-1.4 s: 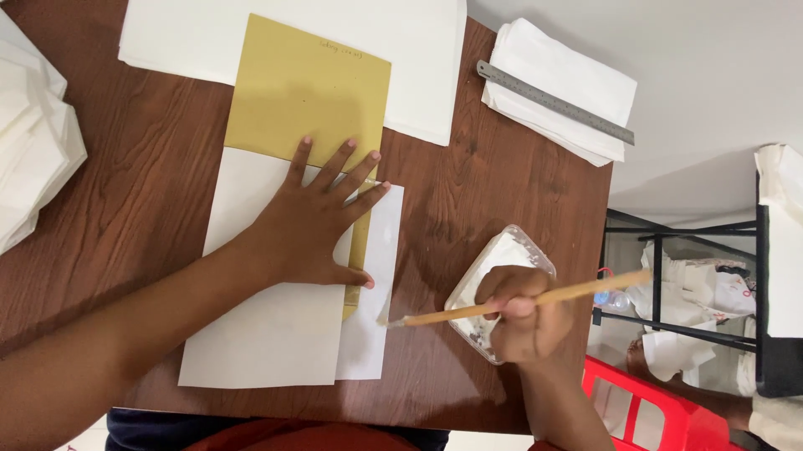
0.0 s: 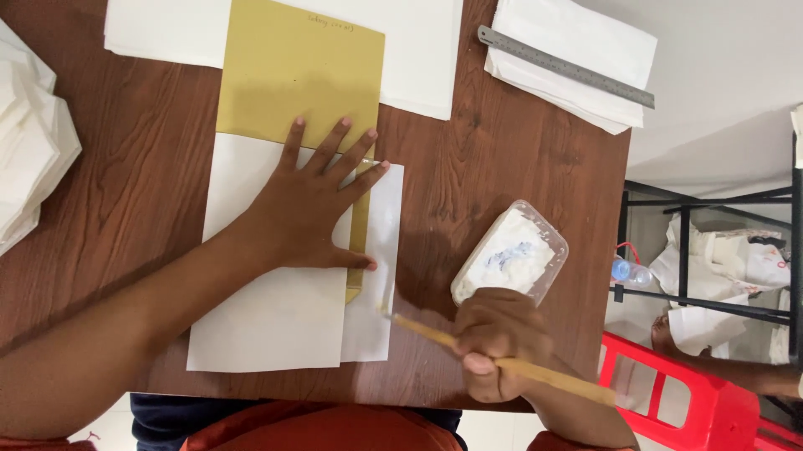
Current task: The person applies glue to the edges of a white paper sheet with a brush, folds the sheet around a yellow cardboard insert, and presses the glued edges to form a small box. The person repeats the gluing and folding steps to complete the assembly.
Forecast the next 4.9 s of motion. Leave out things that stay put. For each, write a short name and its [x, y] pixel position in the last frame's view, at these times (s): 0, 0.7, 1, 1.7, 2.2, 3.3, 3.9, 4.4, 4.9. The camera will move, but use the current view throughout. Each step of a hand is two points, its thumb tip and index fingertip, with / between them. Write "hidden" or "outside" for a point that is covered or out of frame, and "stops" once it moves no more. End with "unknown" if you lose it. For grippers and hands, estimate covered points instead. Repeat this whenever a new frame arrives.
wooden glue brush: [499, 361] [727, 309] [709, 275] [727, 298] [698, 301] [681, 297] [669, 298] [678, 296] [541, 388]
white paper sheet: [291, 258] [311, 256] [320, 248] [320, 251] [317, 254] [316, 253] [315, 254] [314, 255] [301, 253]
right hand: [477, 350]/[471, 348] [753, 303]/[706, 304] [724, 264]/[684, 271] [744, 289]/[688, 290] [708, 294]/[659, 293] [686, 292]/[645, 294] [673, 288]/[635, 292] [647, 275]/[683, 289] [583, 419]/[543, 390]

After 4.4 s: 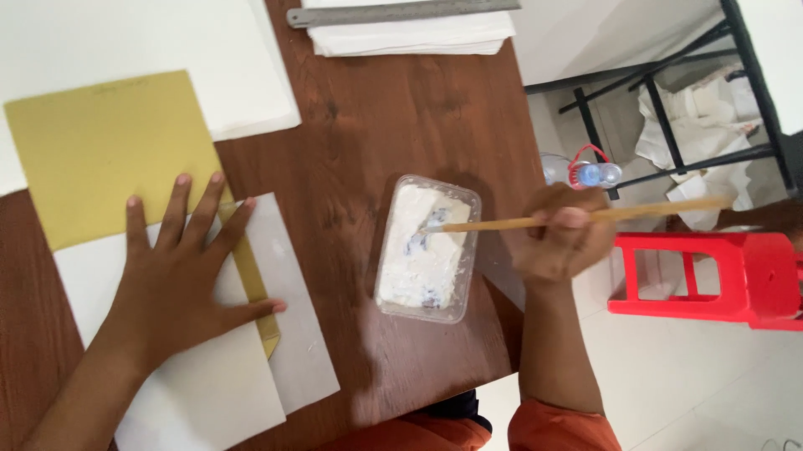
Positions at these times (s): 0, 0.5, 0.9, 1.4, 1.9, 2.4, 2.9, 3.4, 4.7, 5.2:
wooden glue brush: [575, 217] [460, 378] [442, 398] [440, 395] [461, 331] [443, 366] [431, 335] [507, 238] [468, 189] [468, 189]
left hand: [281, 309]/[250, 198] [276, 310]/[242, 202] [277, 312]/[241, 202] [276, 312]/[241, 200] [277, 313]/[241, 201] [277, 312]/[243, 201] [276, 314]/[241, 201] [277, 311]/[244, 202] [221, 283]/[206, 227] [224, 315]/[211, 235]
right hand: [544, 204]/[569, 210] [485, 407]/[464, 376] [434, 424]/[435, 397] [424, 406]/[428, 391] [457, 329]/[451, 329] [432, 371]/[424, 370] [424, 334]/[413, 341] [544, 188]/[527, 216] [508, 316]/[486, 333] [293, 382]/[320, 321]

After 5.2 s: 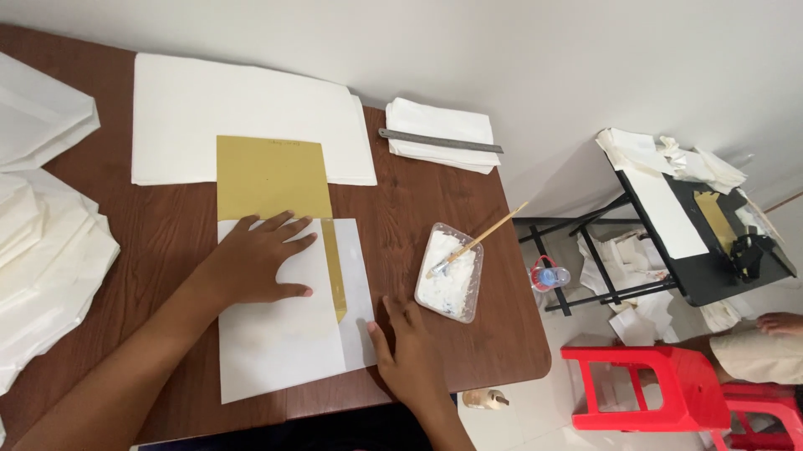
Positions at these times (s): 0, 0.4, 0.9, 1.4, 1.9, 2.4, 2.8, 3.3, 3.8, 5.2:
white paper sheet: [294, 303] [291, 300] [289, 300] [286, 300] [288, 297] [275, 296] stops
left hand: [308, 294]/[312, 237] [306, 314]/[311, 237] [303, 285]/[297, 227] [302, 283]/[296, 227] [302, 281]/[297, 231] [302, 280]/[299, 233] [303, 282]/[298, 230] [302, 284]/[300, 233] [302, 284]/[302, 234] [305, 321]/[310, 229]
right hand: [371, 325]/[385, 297] [354, 302]/[357, 291] [349, 281]/[372, 255] [361, 306]/[376, 267] [345, 268]/[350, 272] [326, 254]/[328, 263] [324, 258]/[323, 266] [326, 262]/[327, 267] [326, 264]/[321, 261] [349, 355]/[352, 351]

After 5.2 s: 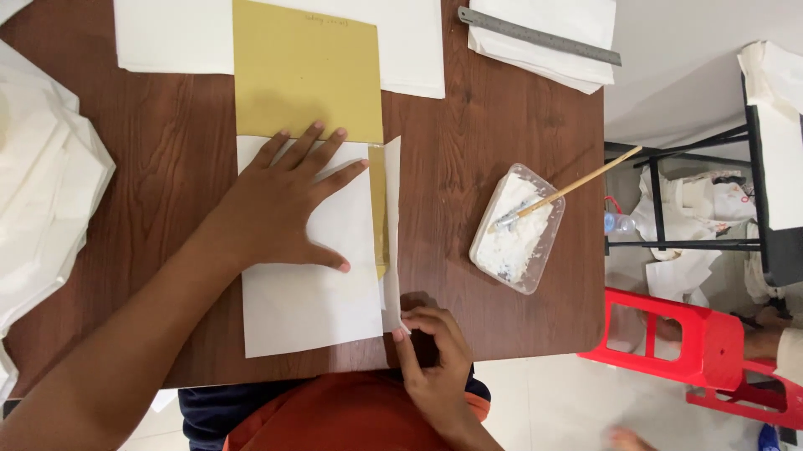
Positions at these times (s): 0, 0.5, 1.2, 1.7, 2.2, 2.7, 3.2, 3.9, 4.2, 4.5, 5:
left hand: [348, 273]/[361, 161] [346, 282]/[359, 160] [347, 283]/[356, 153] [351, 281]/[345, 144] [352, 283]/[346, 144] [353, 283]/[344, 144] [350, 282]/[344, 144] [349, 287]/[348, 150] stops
right hand: [397, 327]/[401, 323] [373, 330]/[371, 331] [357, 345]/[354, 345] [377, 229]/[391, 175] [362, 221]/[371, 163] [360, 268]/[363, 194] [365, 360]/[358, 268] [360, 386]/[359, 322] [374, 420]/[358, 369] [377, 332]/[379, 251] [371, 428]/[349, 342]

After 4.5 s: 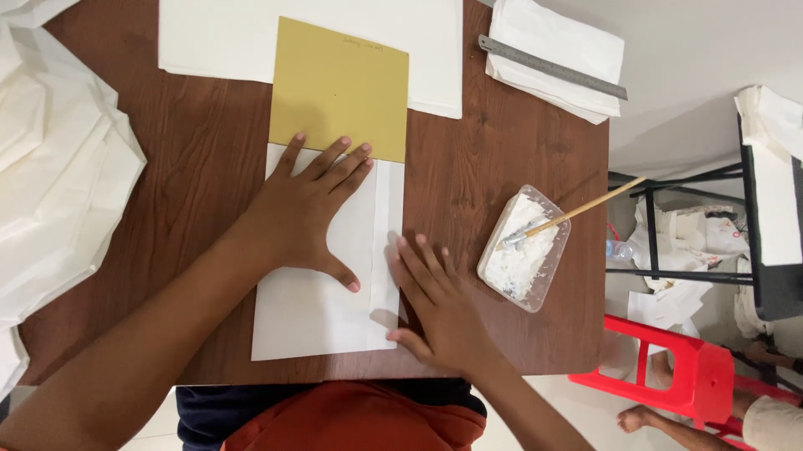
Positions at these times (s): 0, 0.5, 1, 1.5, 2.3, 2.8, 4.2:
white paper sheet: [331, 252] [332, 254] [332, 252] [331, 253] [350, 270] stops
yellow cardboard insert: [340, 96] [340, 96] [340, 96] [340, 96] [364, 121] [361, 120] [347, 124]
left hand: [359, 296]/[370, 162] [358, 296]/[370, 162] [358, 294]/[370, 161] [356, 296]/[370, 161] [331, 360]/[350, 303] [291, 352]/[334, 320] [344, 287]/[341, 281]
right hand: [387, 341]/[394, 262] [376, 439]/[357, 350] [358, 243]/[380, 179] [351, 429]/[352, 316] [463, 328]/[444, 317] [467, 328]/[447, 321] [378, 287]/[371, 279]

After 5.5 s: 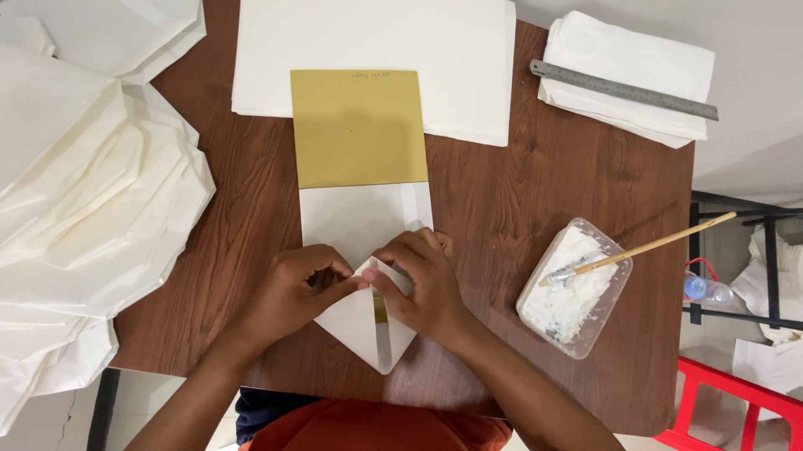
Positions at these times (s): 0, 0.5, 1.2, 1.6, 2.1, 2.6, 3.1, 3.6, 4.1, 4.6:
yellow cardboard insert: [359, 130] [358, 129] [358, 128] [352, 129] [360, 125] [360, 127] [362, 128] [354, 136] [350, 144] [350, 144]
left hand: [362, 279]/[348, 284] [357, 277]/[347, 281] [353, 259]/[354, 263] [360, 251]/[357, 258] [362, 242]/[356, 242] [358, 247]/[358, 242] [355, 254]/[371, 247] [346, 266]/[369, 241] [346, 271]/[369, 239] [350, 277]/[363, 235]
right hand: [369, 267]/[374, 264] [369, 260]/[373, 266] [392, 262]/[397, 269] [388, 259]/[399, 258] [388, 256]/[399, 254] [391, 252]/[400, 252] [383, 249]/[401, 254] [378, 364]/[350, 324] outside/[350, 411] [478, 426]/[468, 412]

